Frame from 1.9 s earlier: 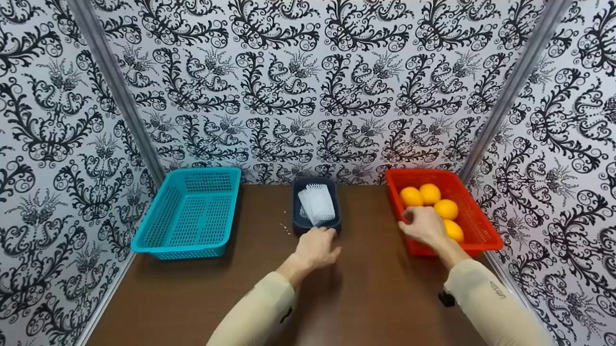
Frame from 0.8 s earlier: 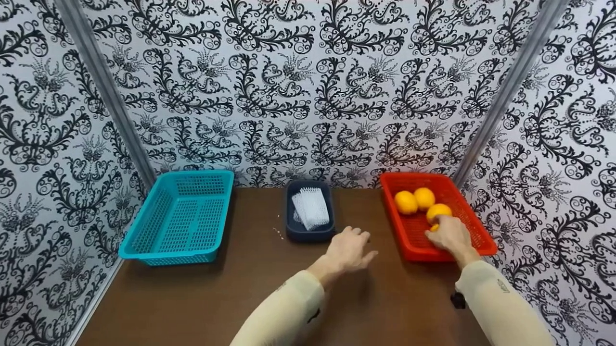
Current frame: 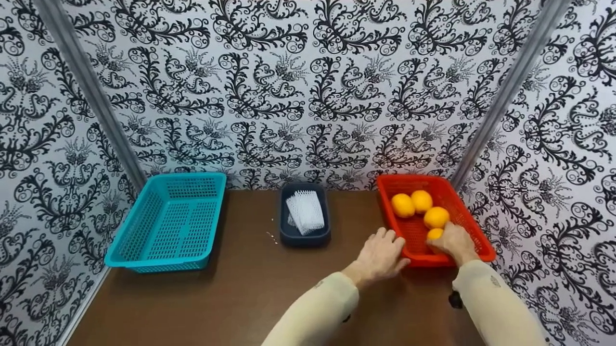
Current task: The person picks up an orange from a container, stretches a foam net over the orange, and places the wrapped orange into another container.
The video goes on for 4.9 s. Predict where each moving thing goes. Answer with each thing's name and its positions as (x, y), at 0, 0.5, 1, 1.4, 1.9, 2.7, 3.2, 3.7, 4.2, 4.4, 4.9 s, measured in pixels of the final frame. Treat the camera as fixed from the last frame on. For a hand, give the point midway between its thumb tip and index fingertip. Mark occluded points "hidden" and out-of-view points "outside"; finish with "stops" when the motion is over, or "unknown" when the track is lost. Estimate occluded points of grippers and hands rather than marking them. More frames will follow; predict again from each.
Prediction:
orange: (438, 238) (436, 238) (435, 238) (435, 237) (427, 222) (386, 218) (351, 227) (330, 242) (316, 250) (312, 255) (308, 266)
left hand: (405, 257) (414, 261) (413, 258) (414, 259) (410, 249) (374, 222) (349, 228) (334, 240) (319, 248) (314, 252) (310, 267)
right hand: (440, 239) (440, 243) (437, 245) (436, 244) (425, 223) (386, 218) (353, 228) (332, 243) (322, 254) (319, 258) (314, 269)

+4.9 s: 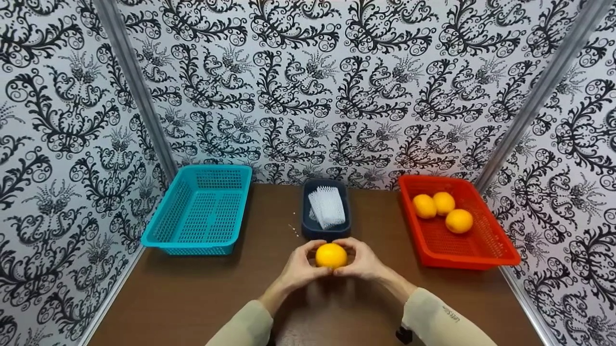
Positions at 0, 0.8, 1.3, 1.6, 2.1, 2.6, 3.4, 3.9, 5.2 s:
left hand: (331, 259) (332, 272) (332, 273) (332, 274) (319, 258) (324, 232) (325, 213) (326, 210) (327, 208)

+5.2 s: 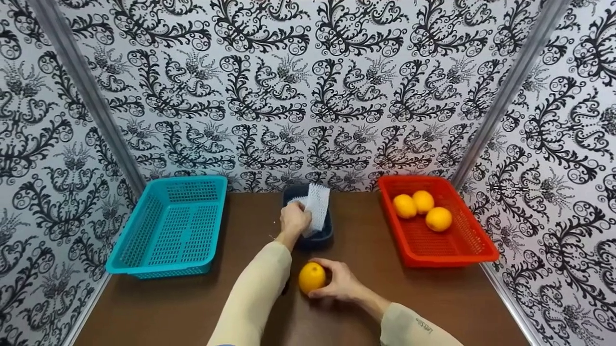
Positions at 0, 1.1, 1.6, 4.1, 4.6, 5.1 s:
white foam net sleeve: (317, 207) (308, 215) (303, 229) (310, 258) (319, 254) (316, 257)
left hand: (307, 216) (297, 220) (294, 229) (320, 249) (310, 250) (309, 256)
right hand: (311, 280) (313, 279) (325, 252) stops

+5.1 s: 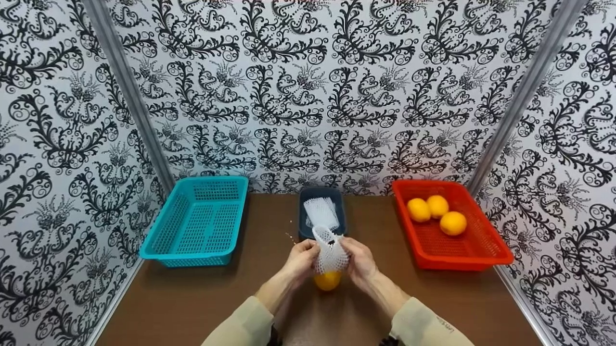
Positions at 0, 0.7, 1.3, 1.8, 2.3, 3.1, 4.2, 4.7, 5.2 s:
orange: (327, 277) (327, 277) (327, 277) (328, 277) (328, 276) (325, 269) (322, 259) (319, 257) (318, 255)
white foam net sleeve: (329, 251) (331, 257) (330, 263) (332, 267) (331, 266) (326, 260) (322, 254) stops
left hand: (323, 250) (320, 258) (317, 264) (319, 265) (318, 264) (312, 262) (317, 256) stops
right hand: (341, 244) (341, 257) (343, 264) (345, 272) (343, 270) (340, 262) (337, 254) stops

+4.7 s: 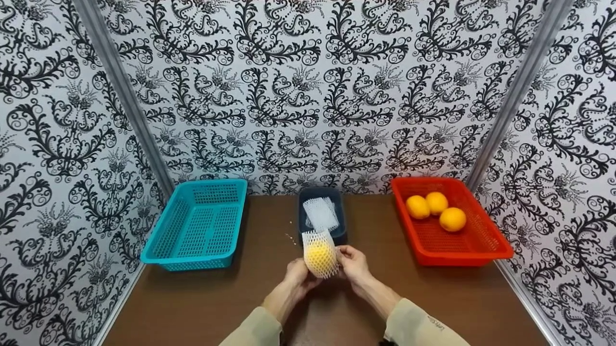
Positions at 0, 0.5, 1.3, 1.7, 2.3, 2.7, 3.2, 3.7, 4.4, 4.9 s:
orange: (319, 257) (318, 254) (316, 255) (320, 253) (326, 252) (329, 252) (326, 250) (320, 247) (307, 247) (284, 245)
white foam net sleeve: (320, 254) (319, 252) (317, 255) (321, 254) (327, 253) (330, 253) (327, 251) (320, 249) (307, 247) (284, 244)
left hand: (318, 260) (316, 259) (313, 256) (318, 261) (322, 249) (329, 254) (322, 252) (313, 249) (304, 249) (283, 245)
right hand: (335, 254) (334, 254) (332, 253) (326, 254) (331, 254) (334, 254) (331, 253) (328, 252) (319, 252) (300, 255)

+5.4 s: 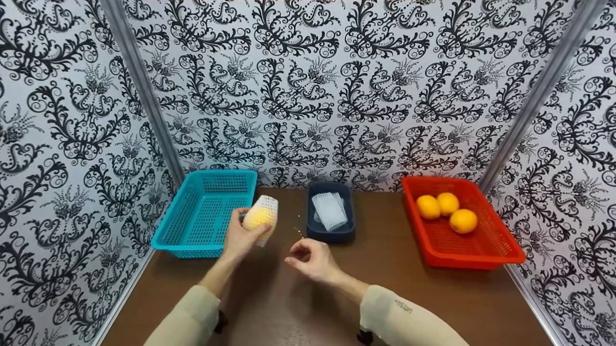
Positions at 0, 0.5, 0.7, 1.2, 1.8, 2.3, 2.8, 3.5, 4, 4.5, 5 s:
orange: (259, 221) (231, 203) (224, 204) (206, 214) (202, 223) (202, 222) (202, 222) (202, 227) stops
white foam net sleeve: (261, 218) (233, 200) (227, 201) (209, 212) (205, 221) (204, 220) (204, 220) (219, 220) (204, 228) stops
left hand: (261, 220) (233, 205) (225, 208) (205, 220) (199, 227) (198, 227) (196, 227) (220, 216) (252, 216) (289, 225) (320, 242)
right hand: (290, 260) (267, 263) (258, 259) (248, 253) (235, 249) (233, 248) (236, 254) (258, 244) (286, 232) (331, 231) (380, 228)

